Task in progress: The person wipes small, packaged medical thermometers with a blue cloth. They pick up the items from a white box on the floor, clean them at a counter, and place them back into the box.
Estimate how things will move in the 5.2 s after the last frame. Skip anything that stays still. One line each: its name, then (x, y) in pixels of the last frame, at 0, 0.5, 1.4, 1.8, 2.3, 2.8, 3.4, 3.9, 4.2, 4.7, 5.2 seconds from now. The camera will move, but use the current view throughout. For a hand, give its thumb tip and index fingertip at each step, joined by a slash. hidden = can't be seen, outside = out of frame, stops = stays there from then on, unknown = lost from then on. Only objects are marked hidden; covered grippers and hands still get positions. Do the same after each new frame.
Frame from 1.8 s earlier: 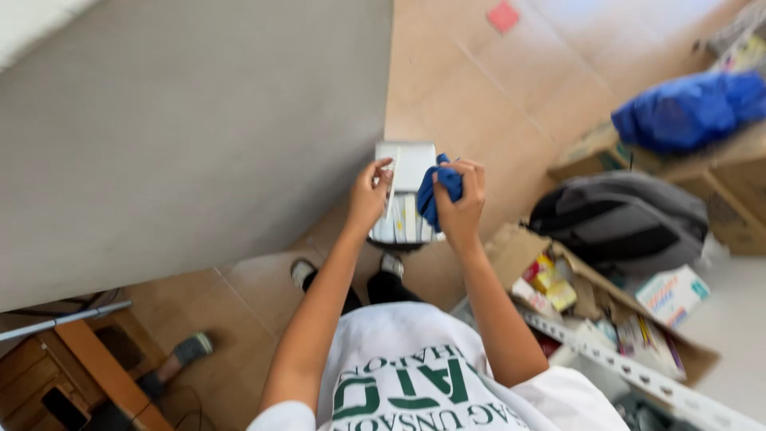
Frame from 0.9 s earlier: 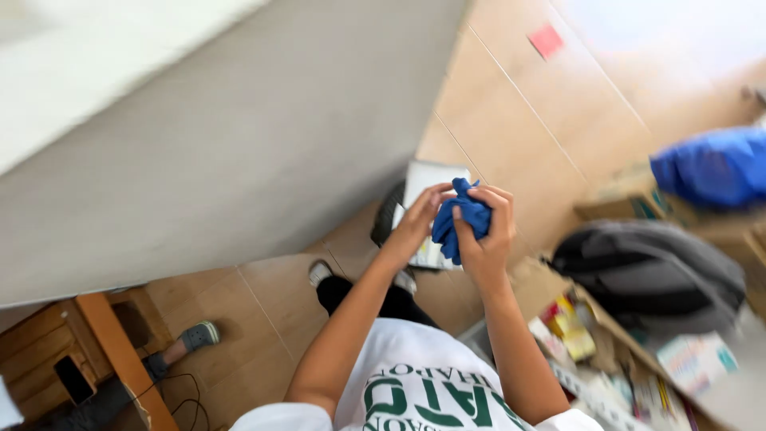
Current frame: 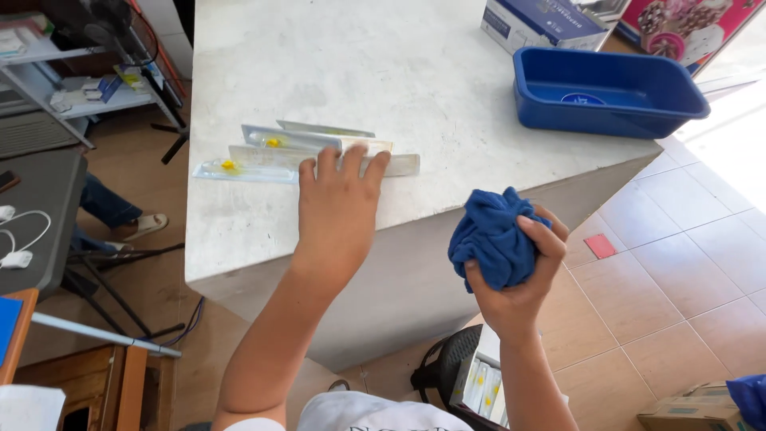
blue cloth: (496, 237) (489, 249) (489, 253) (464, 274) (470, 284) (435, 271) (417, 278) (462, 279) (547, 317) (578, 413) (573, 365)
slim blister pack with yellow piece: (365, 166) (427, 198) (404, 264) (419, 260) (411, 252) (383, 254) (390, 251) (395, 248) (542, 298) (502, 346) hidden
left hand: (367, 191)/(384, 159) (425, 210)/(422, 199) (414, 291)/(411, 251) (432, 279)/(427, 247) (416, 277)/(423, 253) (389, 256)/(386, 236) (370, 275)/(363, 260) (365, 246)/(357, 242) (522, 298)/(522, 297) (499, 323)/(500, 317) (514, 330)/(522, 320)
right hand: (465, 255)/(524, 223) (452, 270)/(523, 245) (487, 262)/(538, 240) (446, 282)/(491, 265) (468, 297)/(497, 294) (420, 305)/(431, 275) (383, 303)/(399, 279) (440, 284)/(455, 262) (523, 319)/(549, 288) (568, 410)/(587, 394) (559, 364)/(573, 343)

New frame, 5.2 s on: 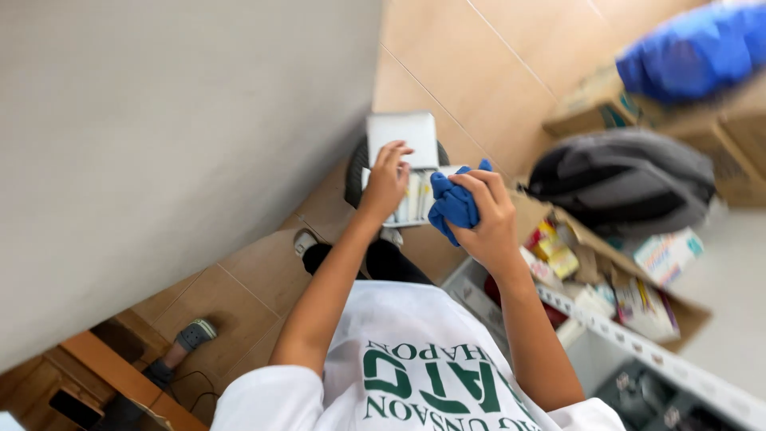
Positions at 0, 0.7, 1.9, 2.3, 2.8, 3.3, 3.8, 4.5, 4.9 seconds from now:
blue cloth: (455, 201) (64, 231) outside outside (111, 250) (344, 202) (534, 295) (394, 263) (504, 191)
slim blister pack with yellow piece: outside outside outside outside outside (257, 161) (401, 197) (326, 277) (338, 226)
left hand: (406, 167)/(412, 153) outside outside outside (98, 271)/outside (273, 219)/(205, 201) (359, 277)/(330, 228) (332, 300)/(330, 260) (286, 279)/(305, 235)
right hand: (443, 204)/(450, 177) (73, 247)/outside outside outside (111, 265)/(46, 228) (387, 232)/(412, 148) (435, 314)/(578, 287) (374, 366)/(372, 266) (493, 205)/(535, 163)

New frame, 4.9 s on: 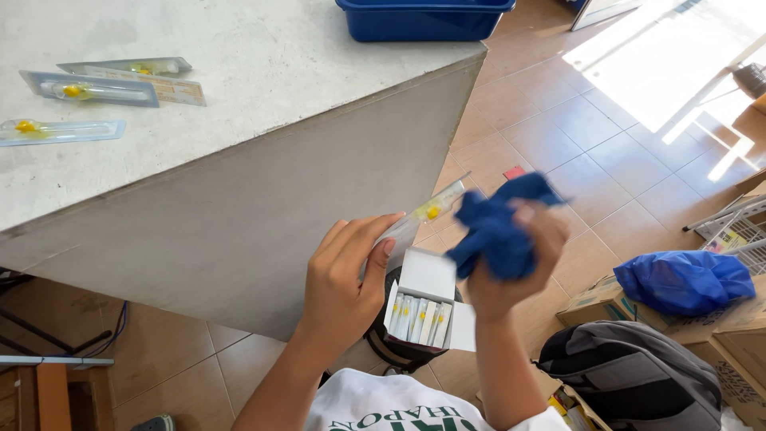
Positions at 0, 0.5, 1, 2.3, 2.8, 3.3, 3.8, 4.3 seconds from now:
blue cloth: (500, 227) (504, 237) (457, 269) (462, 324) (363, 230) (226, 208) (84, 217) (79, 194)
slim blister pack with yellow piece: (419, 217) (441, 223) (460, 217) (405, 300) hidden hidden hidden hidden
slim blister pack with yellow piece: (54, 131) (54, 131) (54, 131) (54, 131) (54, 131) (77, 171) (58, 189) (37, 210)
left hand: (387, 237)/(405, 215) (411, 249)/(424, 209) (432, 255)/(458, 209) (423, 315)/(422, 301) (170, 226)/(183, 206) (41, 181)/(32, 161) (57, 221)/(60, 204) (67, 214)/(57, 198)
right hand: (494, 232)/(516, 216) (503, 222)/(538, 203) (429, 264)/(468, 241) (456, 322)/(465, 306) (356, 240)/(368, 205) (223, 214)/(220, 187) (90, 225)/(46, 192) (87, 214)/(39, 153)

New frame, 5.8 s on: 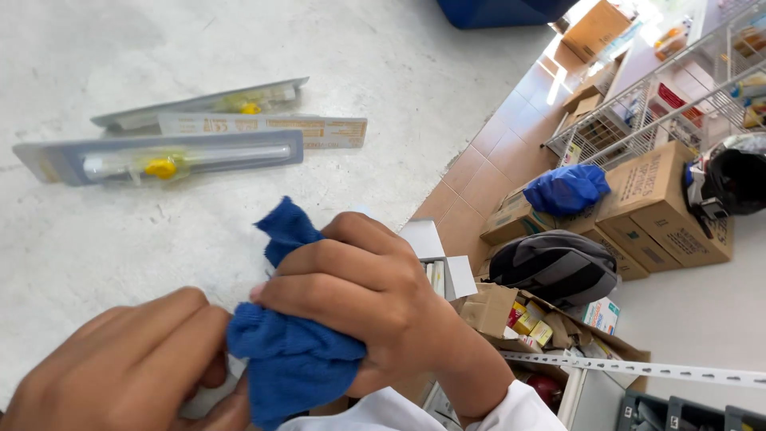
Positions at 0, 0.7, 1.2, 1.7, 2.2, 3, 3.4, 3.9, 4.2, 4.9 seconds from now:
blue cloth: (293, 341) (399, 208) (344, 262) (573, 286) (605, 273) (499, 267) (493, 276) (539, 194) (533, 186) (446, 185)
slim blister pack with yellow piece: hidden (316, 271) (283, 302) (502, 257) (570, 232) (447, 253) (411, 263) hidden hidden hidden
slim blister pack with yellow piece: (168, 159) (168, 159) (168, 159) (168, 159) (168, 159) (168, 159) (168, 159) (168, 159) (168, 159) (316, 216)
left hand: (248, 376)/(218, 382) (272, 304)/(260, 300) (284, 304)/(278, 293) (396, 337)/(389, 307) (509, 290)/(547, 236) (428, 243)/(439, 241) (408, 252)/(406, 255) (508, 237)/(522, 214) (295, 150)/(315, 103) (220, 201)/(216, 202)
right hand: (266, 372)/(255, 296) (402, 209)/(407, 167) (336, 280)/(330, 225) (509, 303)/(610, 282) (565, 312)/(619, 267) (496, 264)/(499, 249) (489, 272)/(491, 258) (539, 202)/(545, 169) (525, 171)/(564, 136) (431, 158)/(467, 131)

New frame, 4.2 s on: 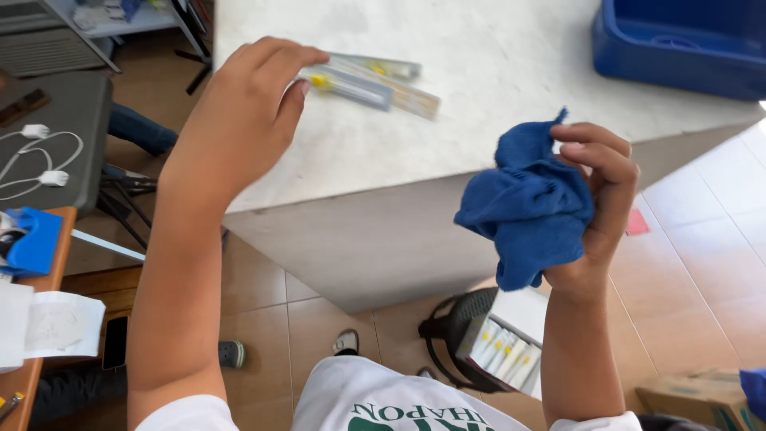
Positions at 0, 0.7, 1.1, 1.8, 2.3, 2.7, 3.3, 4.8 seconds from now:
blue cloth: (527, 204) (404, 152) (369, 142) (357, 154) (396, 201) (322, 197) (384, 205) (614, 400)
slim blister pack with yellow piece: (341, 86) (319, 134) (311, 134) (319, 186) (334, 190) (285, 206) (347, 189) (498, 313)
left hand: (299, 86)/(323, 56) (263, 114)/(257, 111) (270, 110)/(268, 113) (309, 193)/(307, 168) (299, 191)/(303, 183) (302, 203)/(301, 190) (335, 193)/(344, 178) (513, 330)/(508, 313)
right hand: (532, 189)/(568, 153) (403, 126)/(422, 101) (381, 134)/(363, 86) (349, 166)/(362, 106) (393, 228)/(376, 173) (329, 205)/(308, 170) (392, 223)/(372, 174) (612, 390)/(632, 383)

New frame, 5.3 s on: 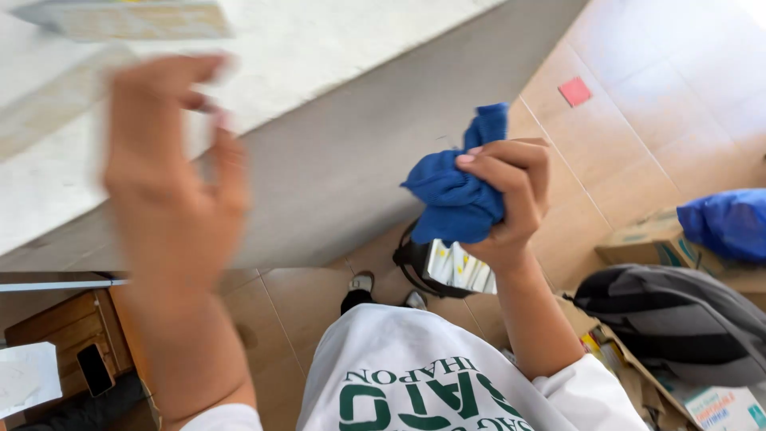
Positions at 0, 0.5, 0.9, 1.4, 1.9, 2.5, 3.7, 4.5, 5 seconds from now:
blue cloth: (457, 189) (273, 165) (428, 317) hidden hidden hidden hidden outside (309, 266)
slim blister pack with yellow piece: (54, 105) (15, 5) (507, 238) hidden hidden hidden hidden outside (337, 137)
left hand: (217, 116)/(221, 59) outside (392, 253)/(414, 209) unknown
right hand: (442, 175)/(460, 161) (246, 169)/(253, 132) (449, 246)/(479, 331) unknown

